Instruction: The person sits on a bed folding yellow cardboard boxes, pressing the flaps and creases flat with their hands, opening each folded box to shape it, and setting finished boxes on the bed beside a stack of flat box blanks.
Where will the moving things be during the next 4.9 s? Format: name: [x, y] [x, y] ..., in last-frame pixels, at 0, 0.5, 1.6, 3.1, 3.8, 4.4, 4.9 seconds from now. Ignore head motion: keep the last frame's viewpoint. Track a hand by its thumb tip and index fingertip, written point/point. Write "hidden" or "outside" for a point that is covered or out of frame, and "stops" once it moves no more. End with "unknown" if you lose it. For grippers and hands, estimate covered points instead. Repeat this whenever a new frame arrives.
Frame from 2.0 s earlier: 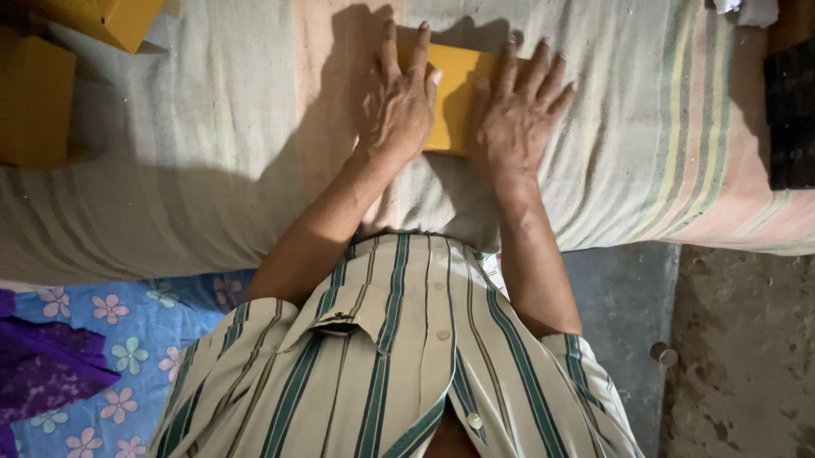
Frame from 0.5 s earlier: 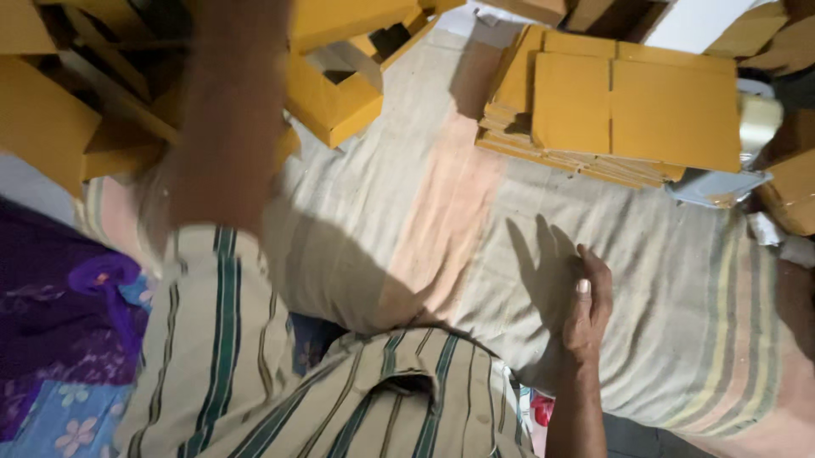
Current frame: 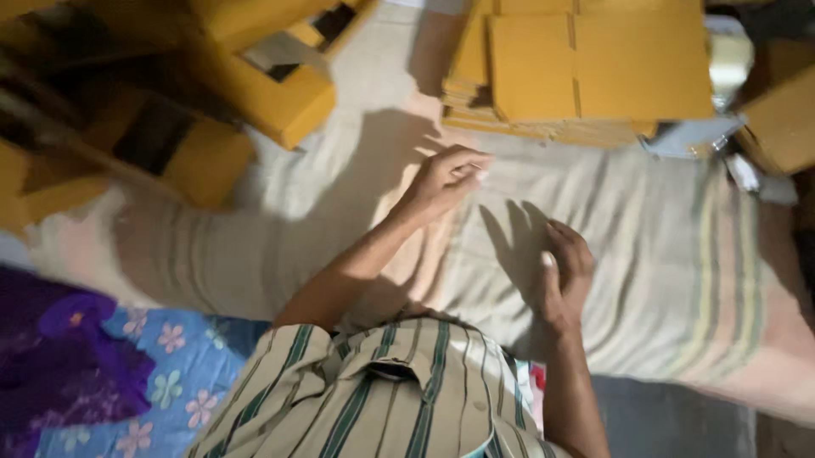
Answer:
yellow cardboard box: [599, 61] [599, 61] [532, 225] [526, 219] [545, 205] [553, 207] [546, 206]
left hand: [475, 169]/[482, 153] [473, 126]/[483, 138] [427, 197]/[434, 174] [501, 230]/[507, 189] [485, 241]/[473, 236] [509, 247]/[483, 226] [641, 203]/[600, 210]
right hand: [543, 257]/[547, 227] [616, 207]/[600, 193] [638, 263]/[635, 255] [559, 205]/[564, 198] [593, 160]/[612, 154] [650, 237]/[655, 207] [569, 272]/[615, 229]

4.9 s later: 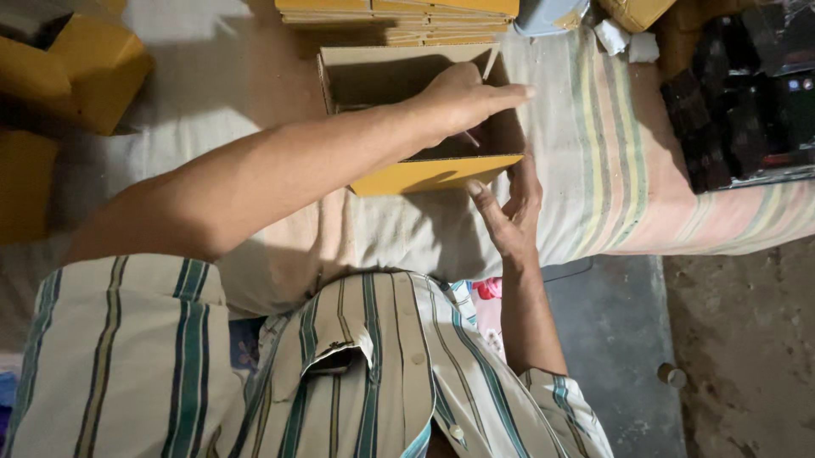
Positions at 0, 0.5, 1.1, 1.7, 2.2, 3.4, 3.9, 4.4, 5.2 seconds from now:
left hand: [524, 92]/[492, 110] [465, 130]/[447, 120] [470, 76]/[424, 79] [358, 158]/[322, 94] [387, 167]/[345, 95] [368, 157]/[375, 137] [349, 139]/[349, 134] [352, 119]/[322, 85] [360, 156]/[371, 120]
right hand: [470, 184]/[503, 126] [473, 176]/[478, 151] [527, 165]/[534, 116] [380, 128]/[353, 122] [378, 153]/[373, 152] [454, 160]/[454, 147] [470, 153]/[477, 149] [473, 137]/[500, 126] [393, 188]/[447, 117]

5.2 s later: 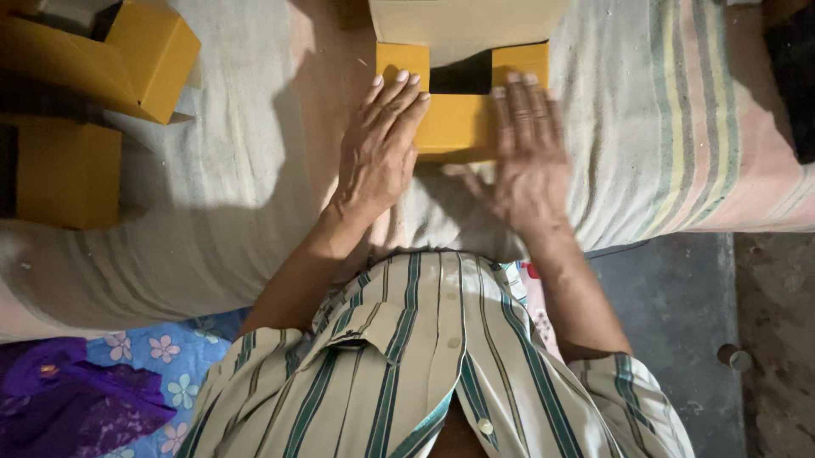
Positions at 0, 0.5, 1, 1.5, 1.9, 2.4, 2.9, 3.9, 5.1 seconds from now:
left hand: [407, 133]/[418, 93] [432, 94]/[413, 84] [432, 63]/outside [424, 35]/[424, 15] [421, 60]/[436, 40] [404, 77]/[431, 50] [469, 113]/[434, 32] [476, 59]/[452, 37] [431, 23]/[409, 39]
right hand: [442, 166]/[502, 85] [484, 127]/[497, 99] [520, 46]/[537, 10] [526, 41]/[525, 19] [557, 51]/[519, 44] [491, 63]/[528, 45] [462, 66]/[508, 12] [509, 45]/[532, 16] [524, 41]/[539, 52]

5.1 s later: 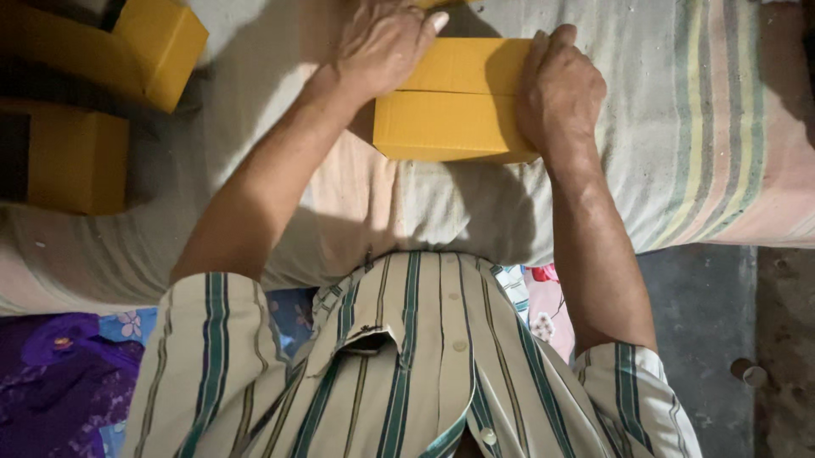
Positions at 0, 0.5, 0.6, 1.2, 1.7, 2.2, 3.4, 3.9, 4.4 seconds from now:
yellow cardboard box: [461, 98] [472, 95] [469, 97] [472, 100] [468, 95] [471, 89] stops
left hand: [444, 16]/[422, 31] [509, 44]/[489, 38] [472, 48]/[455, 30] [428, 44]/[415, 42] [445, 173]/[425, 62] [451, 130]/[460, 83] [438, 125]/[444, 82] [465, 104]/[433, 68] [440, 31]/[441, 10]
right hand: [540, 36]/[556, 49] [553, 36]/[562, 50] [540, 40]/[559, 42] [521, 51]/[544, 35] [446, 136]/[467, 60] [477, 120]/[489, 78] [482, 129]/[485, 79] [502, 97]/[522, 64] [482, 41]/[488, 33]

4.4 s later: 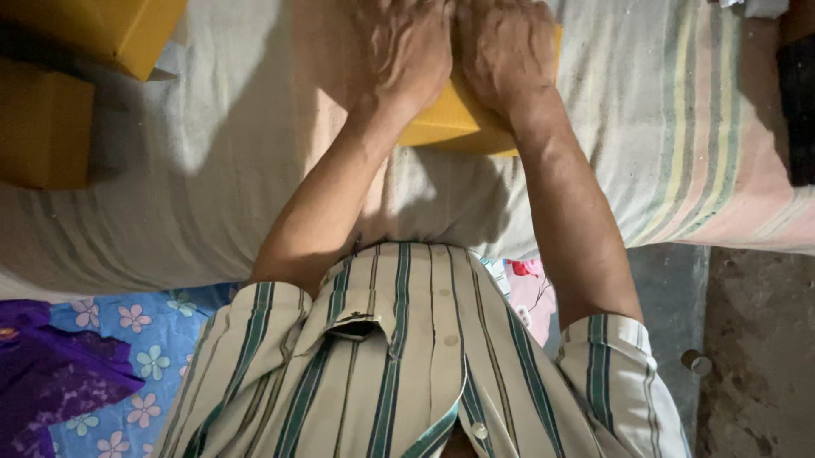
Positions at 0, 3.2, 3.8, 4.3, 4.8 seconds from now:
right hand: [478, 31]/[484, 23] [497, 12]/[513, 13] [527, 19]/[536, 1] [513, 3]/[523, 2] [451, 155]/[486, 38]

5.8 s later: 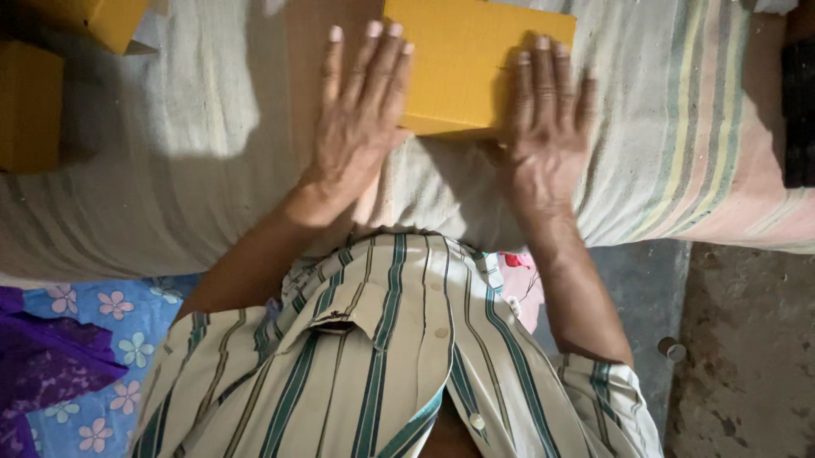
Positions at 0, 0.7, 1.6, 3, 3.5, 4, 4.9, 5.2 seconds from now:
left hand: [407, 124]/[398, 44] [418, 124]/[406, 38] [426, 94]/[440, 37] [415, 45]/outside unknown
right hand: [482, 153]/[530, 62] [466, 130]/[531, 46] [479, 100]/[489, 47] outside [523, 50]/[541, 5] [536, 46]/[570, 5] [551, 54]/[590, 18] [547, 79]/[579, 49]

